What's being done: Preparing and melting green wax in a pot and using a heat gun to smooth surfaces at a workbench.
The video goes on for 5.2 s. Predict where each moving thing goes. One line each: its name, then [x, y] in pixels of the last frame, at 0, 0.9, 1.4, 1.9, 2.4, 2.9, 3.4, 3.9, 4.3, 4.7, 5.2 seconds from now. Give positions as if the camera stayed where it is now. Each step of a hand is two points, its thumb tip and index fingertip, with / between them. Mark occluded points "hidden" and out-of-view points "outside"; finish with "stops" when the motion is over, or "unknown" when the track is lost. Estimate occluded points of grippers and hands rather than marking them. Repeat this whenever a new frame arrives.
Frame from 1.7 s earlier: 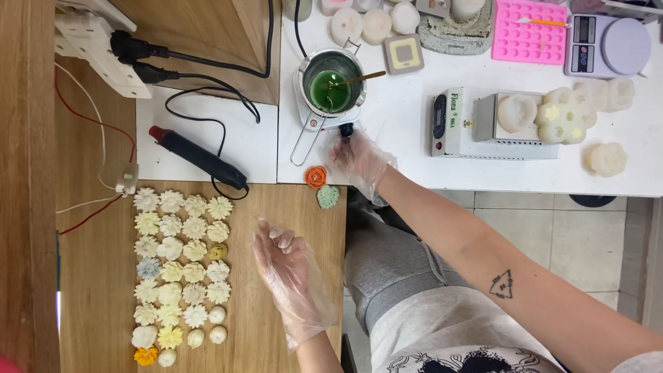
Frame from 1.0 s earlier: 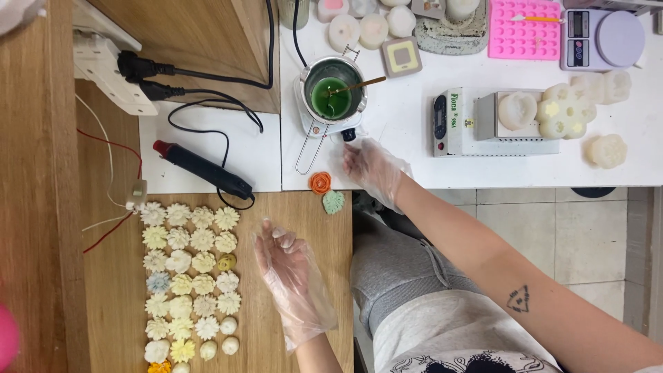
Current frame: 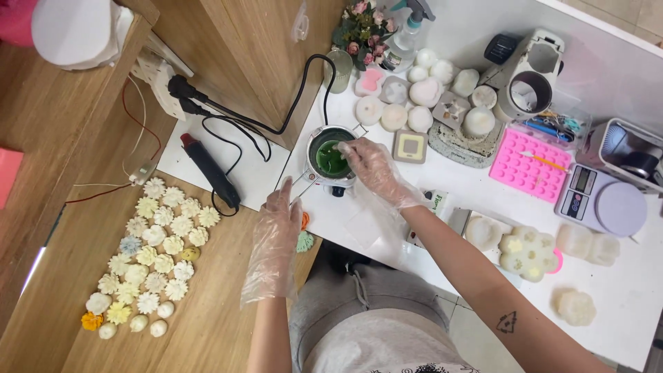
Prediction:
gold stirring spoon: [340, 150] [351, 147] [339, 151] [340, 143] [346, 153] [334, 150] [343, 144] [347, 141] [348, 140] [356, 145] [351, 160]
left hand: [298, 203]/[287, 179] [303, 200]/[299, 174] [304, 199]/[300, 173] [305, 198]/[300, 173] [305, 202]/[304, 175] [307, 202]/[306, 174] stops
right hand: [348, 149]/[343, 145] [363, 141]/[360, 143] [348, 143]/[346, 150] [349, 139]/[346, 138] [353, 143]/[353, 148] [344, 145]/[341, 146] [346, 140]/[350, 147] [362, 136]/[361, 138] [368, 139]/[361, 136] [378, 146]/[371, 140] [363, 153]/[360, 153]

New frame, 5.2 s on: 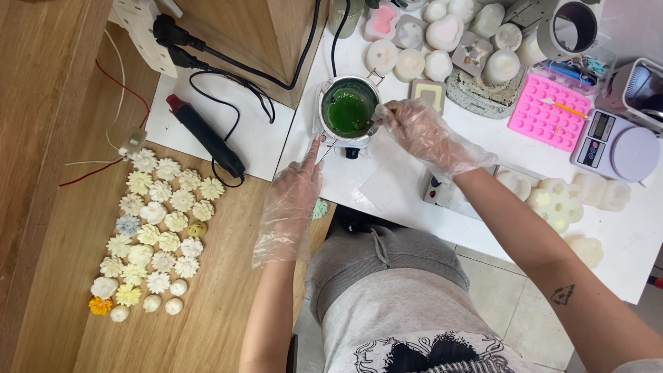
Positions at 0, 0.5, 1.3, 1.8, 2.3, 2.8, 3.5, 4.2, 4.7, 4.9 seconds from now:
gold stirring spoon: [372, 122] [358, 119] [361, 111] [356, 127] [349, 110] [373, 110] [360, 92] [361, 97] [350, 105] [350, 106]
right hand: [385, 115]/[380, 115] [361, 111]/[360, 124] [363, 105]/[364, 113] [358, 128]/[357, 127] [352, 104]/[348, 109] [391, 92]/[387, 106] [372, 74]/[371, 86] [369, 90]/[364, 92] [361, 95]/[353, 98] [359, 98]/[354, 104]

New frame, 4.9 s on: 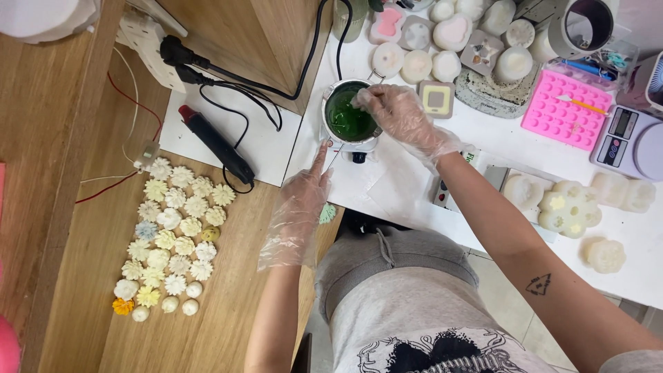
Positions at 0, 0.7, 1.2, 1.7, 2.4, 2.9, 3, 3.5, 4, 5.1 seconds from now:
gold stirring spoon: [354, 106] [351, 107] [351, 106] [354, 99] [364, 111] [373, 102] [372, 99] [365, 92] [371, 93] [351, 84]
left hand: [327, 178]/[322, 142] [326, 178]/[323, 143] [326, 177]/[323, 142] [328, 180]/[322, 138] [321, 165]/[317, 136] [326, 165]/[324, 128] [329, 162]/[325, 127] [325, 160]/[319, 125] [325, 160]/[324, 127] [329, 171]/[322, 135]
right hand: [363, 97]/[359, 103] [355, 96]/[354, 106] [356, 89]/[353, 102] [358, 84]/[355, 101] [368, 102]/[360, 112] [377, 91]/[371, 107] [375, 91]/[368, 106] [368, 84]/[357, 96] [375, 96]/[375, 98] [355, 76]/[357, 82]

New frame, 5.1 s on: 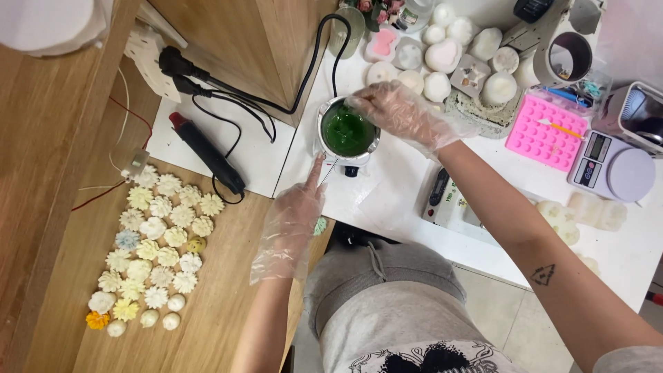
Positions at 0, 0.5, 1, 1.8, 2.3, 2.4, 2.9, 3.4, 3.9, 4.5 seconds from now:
gold stirring spoon: [348, 109] [353, 108] [366, 116] [355, 119] [354, 118] [350, 118] [355, 121] [359, 123] [360, 119] [353, 120]
right hand: [353, 103]/[354, 107] [366, 101]/[360, 98] [371, 101]/[366, 116] [364, 101]/[357, 114] [354, 107]/[356, 123] [358, 103]/[355, 111] [359, 104]/[354, 119] [361, 111]/[359, 124] [358, 104]/[359, 119] [362, 96]/[358, 106]

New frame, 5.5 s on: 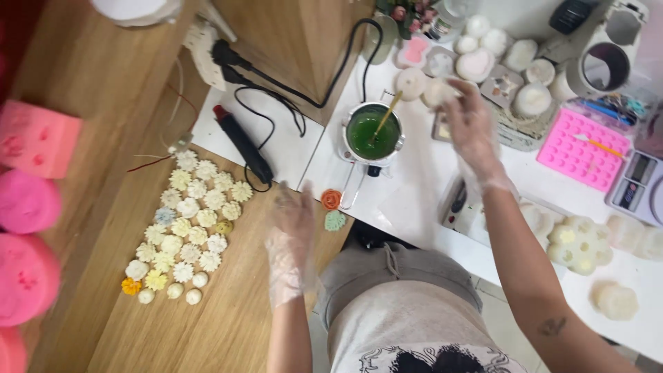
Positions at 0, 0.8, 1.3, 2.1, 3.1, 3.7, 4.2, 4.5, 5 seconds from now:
black heat gun with red nozzle: [243, 144] [248, 128] [287, 147] [556, 22] outside [484, 146] [456, 156] [444, 155] [456, 159]
left hand: [308, 186]/[279, 181] [252, 115]/[264, 131] [293, 151]/[297, 143] [581, 129]/[535, 48] [496, 181]/[499, 152] [357, 214]/[334, 186] [356, 207]/[340, 199] [356, 203]/[337, 191] [363, 200]/[344, 188]
right hand: [445, 99]/[447, 82] [455, 187]/[451, 180] [352, 200]/[350, 183] [594, 107]/[610, 84] outside [560, 138]/[536, 141] [524, 148]/[499, 146] [508, 150]/[479, 147] [518, 151]/[491, 153]

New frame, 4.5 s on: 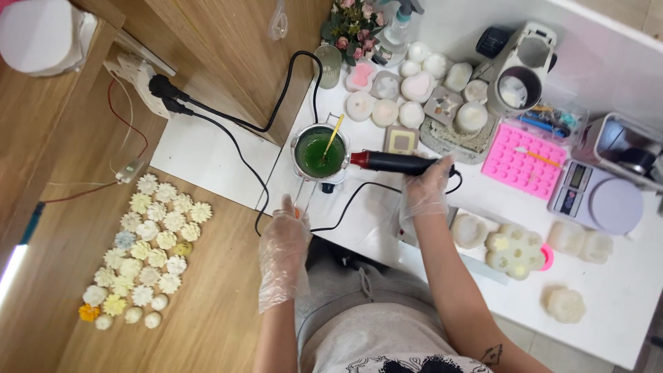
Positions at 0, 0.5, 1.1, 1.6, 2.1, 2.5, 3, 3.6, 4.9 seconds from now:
left hand: [302, 213]/[285, 201] [310, 209]/[293, 198] [304, 212]/[298, 199] [312, 205]/[293, 207] [313, 207]/[296, 207] [312, 210]/[295, 206] [296, 211]/[297, 197] [306, 200]/[287, 180] [316, 202]/[298, 190]
right hand: [459, 157]/[433, 154] [463, 159]/[442, 161] [461, 162]/[433, 173] [461, 160]/[429, 174] [463, 159]/[432, 172] [465, 159]/[433, 172] [467, 159]/[437, 170] stops

